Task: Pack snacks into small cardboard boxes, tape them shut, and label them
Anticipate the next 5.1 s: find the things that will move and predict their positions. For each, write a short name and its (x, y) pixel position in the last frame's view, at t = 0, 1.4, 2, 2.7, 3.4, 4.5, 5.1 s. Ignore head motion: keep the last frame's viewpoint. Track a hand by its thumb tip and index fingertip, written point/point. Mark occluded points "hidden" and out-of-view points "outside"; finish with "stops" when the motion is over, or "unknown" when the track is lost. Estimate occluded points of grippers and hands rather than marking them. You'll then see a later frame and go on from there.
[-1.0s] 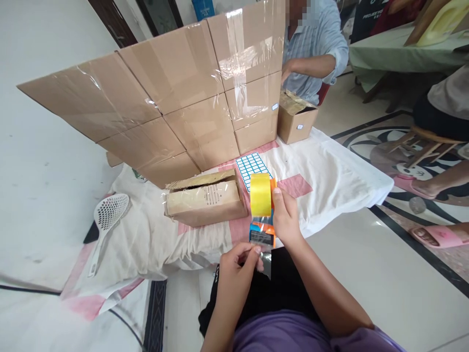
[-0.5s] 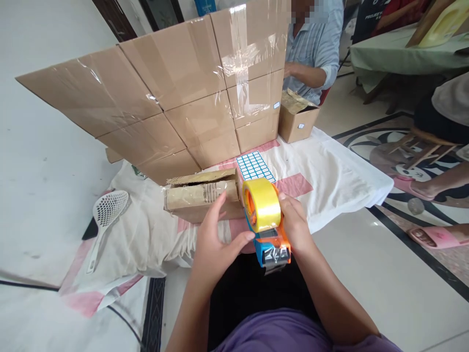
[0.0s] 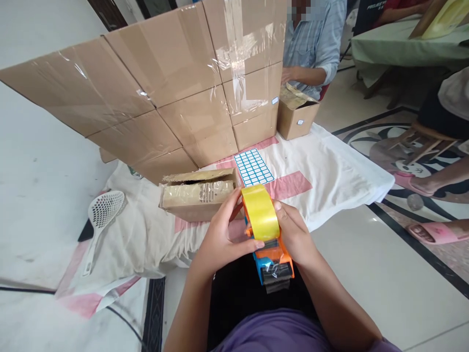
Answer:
orange and blue tape dispenser with yellow roll: (267, 235) (273, 206) (266, 215) (273, 219) (268, 212) hidden (288, 165)
strip of clear tape: hidden hidden hidden hidden hidden (236, 237) (197, 228)
left hand: (263, 245)/(243, 188) (260, 252)/(252, 273) (258, 263)/(253, 284) (259, 250)/(253, 259) (263, 250)/(257, 241) (236, 237)/(232, 244) (203, 224)/(200, 227)
right hand: (273, 201)/(254, 215) (291, 178)/(273, 192) (273, 184)/(258, 195) (295, 189)/(276, 194) (288, 180)/(269, 184) unknown

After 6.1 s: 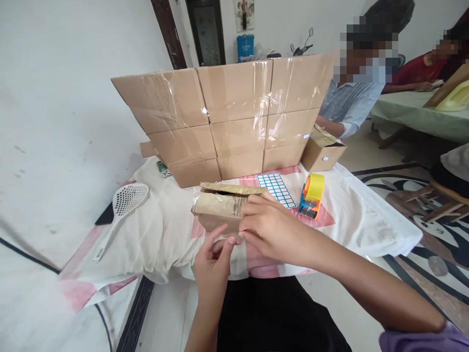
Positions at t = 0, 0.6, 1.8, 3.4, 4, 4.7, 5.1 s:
small blue-edged label sticker: (306, 136) (306, 136) (306, 138) hidden (285, 199) (269, 207) (264, 203)
strip of clear tape: (238, 235) (229, 197) (233, 196) stops
left hand: (230, 235)/(224, 230) (230, 215)/(222, 193) (231, 215)/(232, 206) (228, 216)/(230, 205) stops
right hand: (243, 226)/(249, 239) (233, 196)/(236, 199) (305, 141)/(310, 142) (304, 172)/(302, 172) (287, 199)/(283, 200) (272, 203)/(270, 202) (267, 203)/(270, 205)

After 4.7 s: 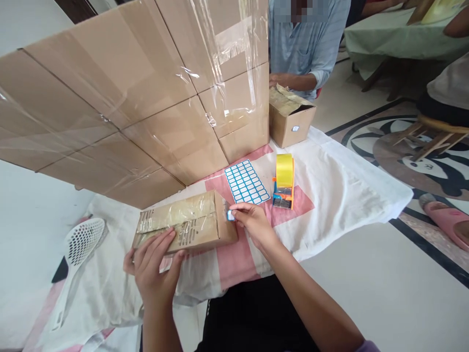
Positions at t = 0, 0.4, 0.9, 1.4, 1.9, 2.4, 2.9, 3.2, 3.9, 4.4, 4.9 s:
small cardboard box: (185, 225) (183, 224) (182, 232) (177, 243) (356, 132) (300, 128) stops
small blue-edged label sticker: (230, 215) (226, 209) (225, 227) (236, 235) (273, 193) (299, 165) (317, 143) stops
left hand: (179, 245)/(176, 235) (180, 243)/(175, 231) (171, 254)/(166, 243) unknown
right hand: (230, 212)/(230, 209) (228, 210)/(233, 210) (227, 261)/(230, 203) (231, 290)/(238, 208) (349, 183)/(419, 144) (298, 158)/(336, 135) (318, 180)/(316, 176) (316, 177)/(311, 174) (313, 175)/(316, 174) (323, 143)/(324, 146) (318, 144)/(321, 144)

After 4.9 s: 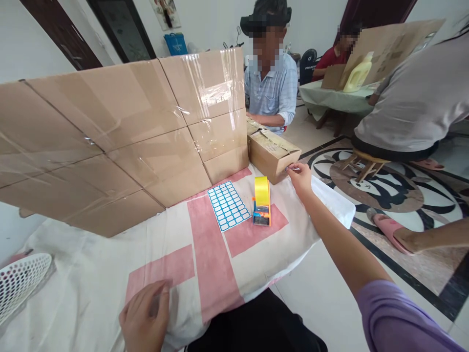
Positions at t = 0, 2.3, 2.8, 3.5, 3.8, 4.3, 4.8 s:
small cardboard box: hidden (26, 207) (26, 207) (23, 197) (26, 193) outside outside

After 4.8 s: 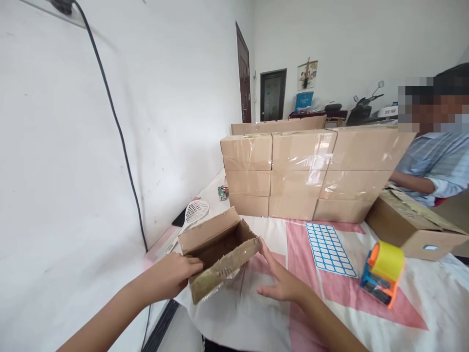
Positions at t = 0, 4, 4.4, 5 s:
small cardboard box: (218, 252) (262, 253) (263, 251) (264, 249)
green and white snack packet: (223, 193) (270, 256) (266, 249) hidden
left hand: (183, 276)/(192, 282) (260, 257)/(262, 251) (230, 273)/(223, 253) (233, 246)/(222, 231)
right hand: (259, 292)/(263, 240) (282, 272)/(288, 233) (289, 267)/(285, 244) (288, 221)/(280, 215)

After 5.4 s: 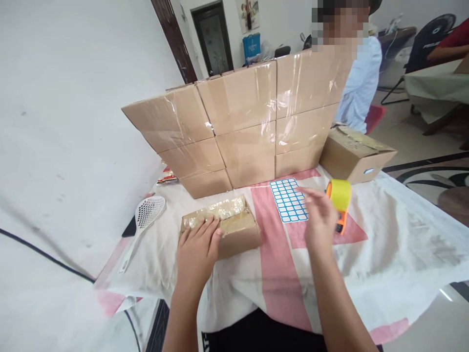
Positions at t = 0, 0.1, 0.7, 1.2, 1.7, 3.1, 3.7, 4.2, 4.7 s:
orange and blue tape dispenser with yellow roll: (339, 203) (339, 203) (332, 210) (298, 241) (305, 229) (288, 254) (290, 257) (294, 253) (296, 262)
left hand: (218, 232)/(221, 219) (218, 232)/(221, 219) (231, 262)/(238, 261) (282, 251)/(284, 257) (290, 264)/(289, 268) (288, 289)/(288, 298) (288, 292)/(292, 308) (292, 285)/(292, 298) (282, 287)/(279, 291)
right hand: (306, 196)/(303, 191) (341, 192)/(348, 188) (321, 205)/(331, 212) (303, 230)/(296, 240) (308, 222)/(305, 234) (295, 220)/(286, 233) (295, 220)/(286, 234) (301, 218)/(290, 230) (302, 220)/(287, 233)

